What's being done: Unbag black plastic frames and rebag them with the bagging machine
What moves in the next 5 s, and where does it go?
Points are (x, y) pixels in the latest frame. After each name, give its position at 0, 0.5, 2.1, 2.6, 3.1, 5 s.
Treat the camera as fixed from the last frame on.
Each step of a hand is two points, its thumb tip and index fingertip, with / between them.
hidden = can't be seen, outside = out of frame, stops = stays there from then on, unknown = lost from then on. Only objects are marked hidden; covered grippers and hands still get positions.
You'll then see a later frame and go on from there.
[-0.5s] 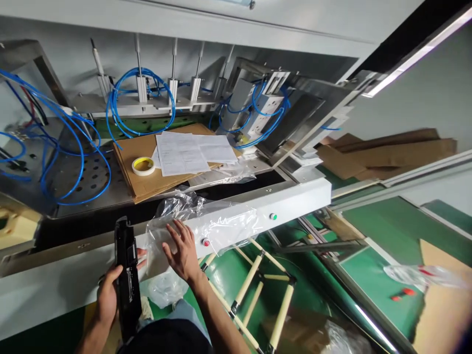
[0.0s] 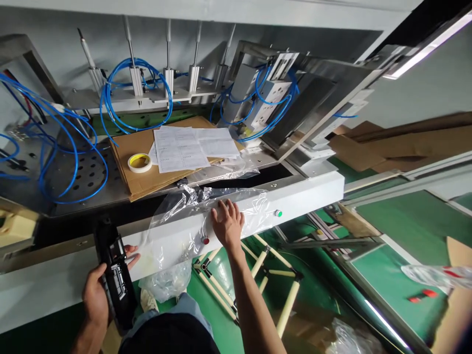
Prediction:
long black plastic frame: (116, 274) (135, 264) (112, 260) (108, 254) (88, 260) outside
left hand: (105, 260)/(122, 248) (125, 260)/(136, 246) (106, 266)/(123, 248) (109, 258)/(115, 244) (101, 253)/(92, 255) (48, 314)/(58, 307)
right hand: (215, 209)/(219, 200) (220, 208)/(218, 200) (181, 228)/(180, 207) (180, 233)/(187, 207) (183, 221)/(186, 205) outside

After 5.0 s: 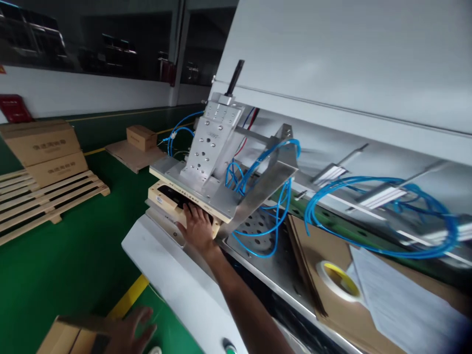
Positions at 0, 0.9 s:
left hand: (154, 325)/(153, 320) (163, 222)/(163, 201)
right hand: (181, 216)/(186, 202) (186, 260)/(197, 239)

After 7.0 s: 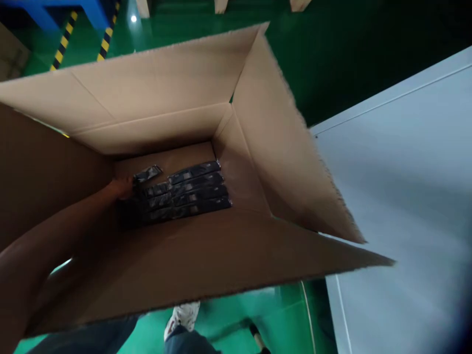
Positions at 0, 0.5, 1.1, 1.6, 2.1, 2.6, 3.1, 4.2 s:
black plastic frame in clear bag: (140, 179) (133, 224) hidden hidden hidden hidden hidden hidden

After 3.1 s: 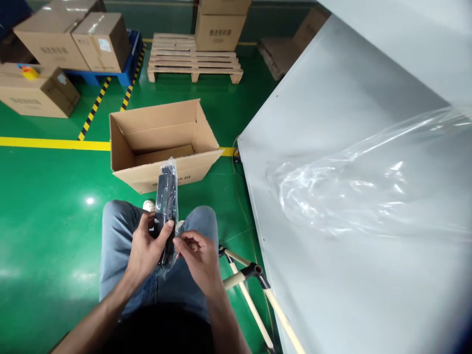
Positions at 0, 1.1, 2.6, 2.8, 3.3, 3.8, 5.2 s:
black plastic frame in clear bag: (166, 214) (140, 202) (141, 205) (141, 205) (143, 215) (147, 211) (140, 200)
left hand: (171, 219)/(162, 215) (143, 200)/(135, 205) (144, 207)/(140, 209) (144, 207)/(139, 208) (141, 202)/(155, 223) (142, 196)/(162, 219) (132, 200)/(156, 202)
right hand: (172, 234)/(175, 243) (175, 239)/(174, 244) (166, 249)/(162, 253) (168, 247)/(164, 250) (188, 235)/(184, 246) (135, 254)/(141, 249) (135, 268)/(138, 262)

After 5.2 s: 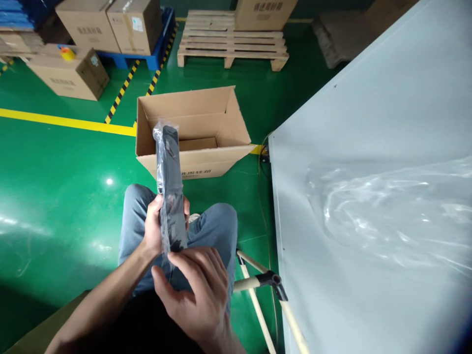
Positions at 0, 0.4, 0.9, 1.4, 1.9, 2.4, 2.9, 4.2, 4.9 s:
black plastic frame in clear bag: (170, 192) (169, 187) (176, 201) (190, 231) (199, 225) (193, 225) (190, 247) (193, 255) (190, 270)
left hand: (162, 190)/(184, 196) (164, 193)/(179, 194) (168, 195)/(184, 222) (191, 202)/(195, 203) (192, 261)/(204, 244) (173, 221)/(176, 217) (178, 232)/(182, 228) (186, 224)/(188, 229) (186, 227)/(197, 235)
right hand: (161, 260)/(166, 256) (174, 253)/(170, 252) (181, 247)/(177, 256) (199, 242)/(195, 251) (205, 235)/(200, 239) (206, 237)/(198, 242) (199, 231)/(195, 229) (194, 246)/(183, 243) (201, 256)/(188, 258)

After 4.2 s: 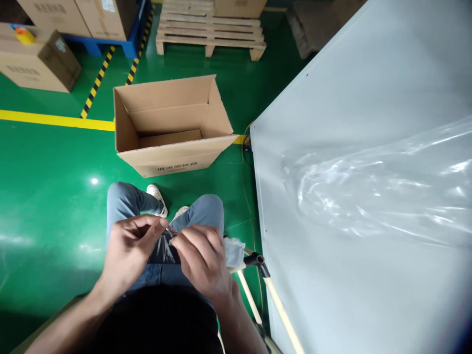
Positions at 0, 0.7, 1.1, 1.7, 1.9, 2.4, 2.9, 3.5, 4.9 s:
black plastic frame in clear bag: (177, 248) (175, 262) (174, 247) (165, 207) (167, 212) (167, 216) (173, 224) (175, 220) (198, 199)
left hand: (168, 217)/(172, 222) (168, 221)/(182, 227) (179, 232)/(184, 222) (166, 213)/(158, 182) (166, 211)/(164, 187) (167, 209)/(169, 190) (171, 209)/(169, 193) (164, 240)/(169, 240) (159, 243)/(162, 248)
right hand: (179, 238)/(167, 237) (185, 247)/(173, 251) (180, 265)/(167, 267) (172, 245)/(172, 253) (175, 243)/(173, 254) (174, 247)/(171, 251) (178, 243)/(177, 253) (172, 243)/(167, 248) (176, 246)/(175, 246)

